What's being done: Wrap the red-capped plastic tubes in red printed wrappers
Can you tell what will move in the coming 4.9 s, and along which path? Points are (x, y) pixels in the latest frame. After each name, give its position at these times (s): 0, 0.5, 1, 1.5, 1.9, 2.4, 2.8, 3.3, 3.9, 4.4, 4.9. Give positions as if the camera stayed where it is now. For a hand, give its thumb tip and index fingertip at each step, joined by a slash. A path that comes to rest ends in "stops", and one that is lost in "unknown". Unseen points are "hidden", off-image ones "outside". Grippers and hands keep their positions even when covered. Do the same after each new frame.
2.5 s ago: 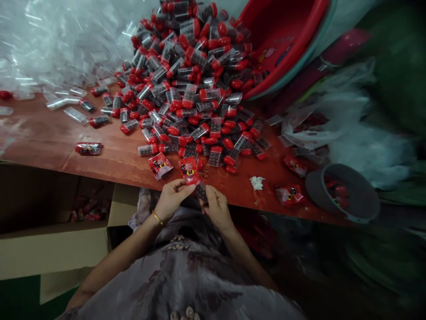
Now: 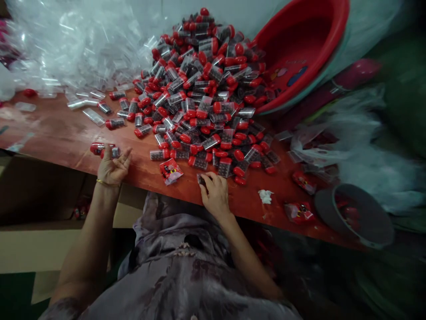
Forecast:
red-capped plastic tube: (113, 153) (121, 158) stops
red printed wrapper: (113, 153) (121, 158) stops
red-capped plastic tube: (202, 180) (203, 182) (212, 178) (212, 178) (216, 187) (219, 197) (219, 205) (212, 202) (211, 191) (206, 183) (201, 180)
red printed wrapper: hidden (174, 171) (185, 172) (184, 181) (187, 178) (194, 182) (197, 191) (195, 185) (199, 173) (199, 172) (194, 173)
left hand: (108, 146)/(120, 147) (172, 171)/(171, 167) (186, 177)/(182, 162) (191, 181)/(186, 181) (191, 176)/(185, 178) (197, 179)/(192, 181) (198, 182)/(195, 187) (203, 190)/(200, 187) (201, 180)/(202, 187) (206, 184)/(206, 187) (203, 181)/(204, 189)
right hand: (202, 184)/(200, 175) (202, 186)/(201, 177) (192, 175)/(187, 181) (193, 180)/(190, 186) (211, 194)/(213, 192) (212, 200)/(215, 194) (212, 207)/(211, 204) (206, 204)/(206, 203) (205, 194)/(205, 190) (209, 192)/(207, 189) (203, 187)/(202, 186)

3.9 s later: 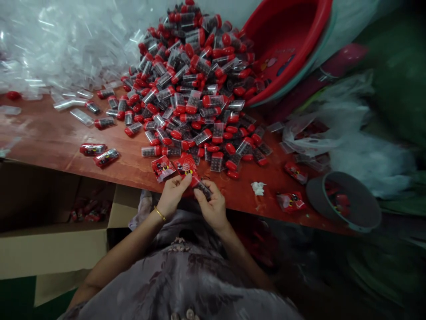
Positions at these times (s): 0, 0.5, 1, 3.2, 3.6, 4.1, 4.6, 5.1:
red-capped plastic tube: (200, 186) (195, 178) (189, 176) (106, 166) stops
red printed wrapper: (188, 169) (186, 168) (182, 169) (106, 166) stops
red-capped plastic tube: (192, 157) (192, 157) (192, 157) (197, 178) stops
red printed wrapper: hidden hidden hidden (165, 173) (166, 168) (175, 169) (173, 180) (169, 174)
left hand: (190, 175)/(193, 183) (196, 180)/(196, 182) (193, 177)/(195, 185) (169, 174)/(166, 164) (164, 169)/(165, 164) (178, 173)/(174, 159) (179, 183)/(178, 183) (171, 171)/(168, 177)
right hand: (196, 190)/(196, 185) (199, 187)/(198, 184) (193, 182)/(193, 181) (199, 184)/(200, 175) (199, 184)/(201, 175) (184, 171)/(180, 177) (182, 184)/(182, 197) (199, 183)/(201, 172)

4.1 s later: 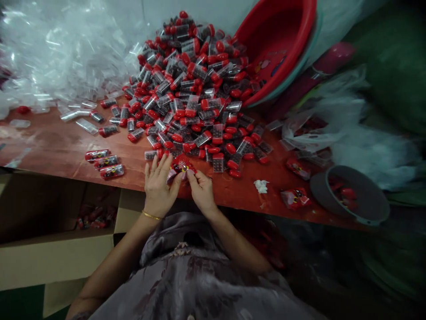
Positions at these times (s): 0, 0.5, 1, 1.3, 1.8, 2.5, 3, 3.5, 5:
red-capped plastic tube: (197, 173) (197, 173) (200, 177) (206, 185) (202, 203) (201, 202) (202, 197) (196, 188) (176, 177)
red printed wrapper: (179, 171) (177, 182) (173, 176) (177, 178) (185, 183) (186, 186) (189, 187) (188, 178) (173, 175)
left hand: (182, 174)/(177, 161) (183, 184)/(182, 184) (175, 172)/(172, 179) (180, 172)/(178, 178) (188, 177)/(187, 180) (189, 177)/(188, 182) (191, 179)/(191, 182) (196, 186)/(200, 186) (178, 173)/(182, 175)
right hand: (188, 172)/(183, 178) (186, 185)/(187, 198) (202, 184)/(204, 173) (212, 190)/(206, 188) (210, 204)/(204, 205) (210, 204)/(204, 205) (209, 199)/(203, 200) (204, 196)/(197, 196) (178, 178)/(182, 191)

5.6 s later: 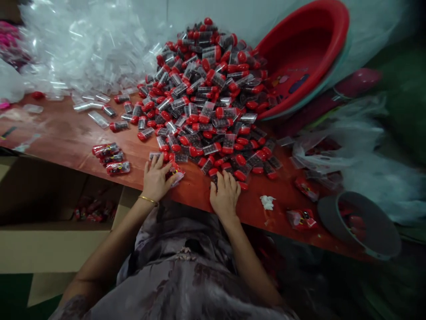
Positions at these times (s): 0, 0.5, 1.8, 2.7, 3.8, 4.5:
red-capped plastic tube: (217, 176) (213, 192) (226, 199) (221, 203) (209, 196) (194, 188)
red printed wrapper: (174, 173) (175, 171) (194, 183) (202, 192) (197, 185) (185, 184)
left hand: (178, 173)/(173, 163) (178, 172)/(180, 168) (196, 178)/(193, 184) (205, 187)/(203, 186) (212, 194)/(213, 193) (196, 187)/(198, 190)
right hand: (213, 183)/(216, 172) (203, 186)/(202, 178) (224, 200)/(223, 197) (217, 204)/(217, 204) (207, 199)/(204, 200) (197, 195)/(204, 199)

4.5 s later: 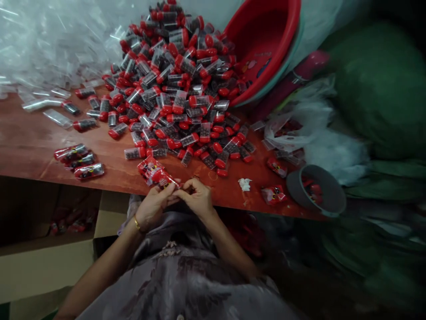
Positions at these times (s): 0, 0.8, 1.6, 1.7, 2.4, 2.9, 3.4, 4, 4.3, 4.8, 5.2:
red-capped plastic tube: hidden (197, 172) (179, 177) (179, 178) (185, 183) (183, 183) (188, 184) (183, 197) (183, 194) (182, 190) (184, 188)
red printed wrapper: hidden (155, 168) (159, 168) (163, 167) (152, 180) (155, 181) (161, 179) (169, 186) (169, 181) (171, 174) (172, 169)
left hand: (173, 181)/(177, 183) (158, 171)/(156, 164) (160, 173)/(162, 167) (163, 175)/(161, 164) (153, 179)/(151, 181) (156, 178)/(154, 183) (160, 174)/(157, 183) (169, 179)/(169, 183) (177, 186)/(174, 185) (174, 184)/(174, 184) (178, 185)/(175, 181)
right hand: (177, 188)/(185, 191) (192, 178)/(193, 169) (162, 177)/(164, 172) (168, 172)/(165, 175) (184, 187)/(187, 177) (187, 188)/(190, 177) (194, 187)/(190, 188) (191, 194)/(191, 208) (191, 191)/(188, 202) (189, 193)/(183, 194) (191, 187)/(185, 199)

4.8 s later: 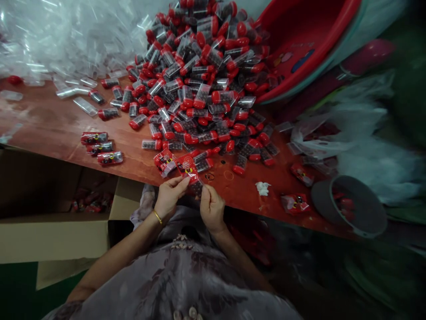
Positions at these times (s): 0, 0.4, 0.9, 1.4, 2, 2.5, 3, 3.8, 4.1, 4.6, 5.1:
red-capped plastic tube: (196, 186) (199, 183) (197, 186) (218, 179) (222, 180) (223, 183) (218, 200) (209, 197) (207, 193) (191, 184) (88, 148)
red printed wrapper: (188, 168) (190, 164) (186, 166) (201, 194) (193, 186) (192, 182) (198, 181) (201, 180) (202, 182) (187, 179) (88, 148)
left hand: (191, 178)/(189, 179) (194, 180)/(191, 176) (190, 169)/(191, 174) (202, 198)/(192, 204) (195, 183)/(191, 184) (193, 175)/(190, 181) (200, 176)/(193, 182) (207, 184)/(201, 181) (206, 185)/(199, 184) (195, 189)/(192, 189) (97, 149)/(81, 143)
right hand: (204, 189)/(197, 190) (207, 184)/(199, 195) (207, 188)/(200, 196) (219, 188)/(215, 178) (210, 185)/(203, 184) (225, 181)/(221, 180) (214, 203)/(214, 200) (206, 196)/(204, 200) (206, 199)/(208, 193) (192, 193)/(192, 189) (197, 174)/(199, 163)

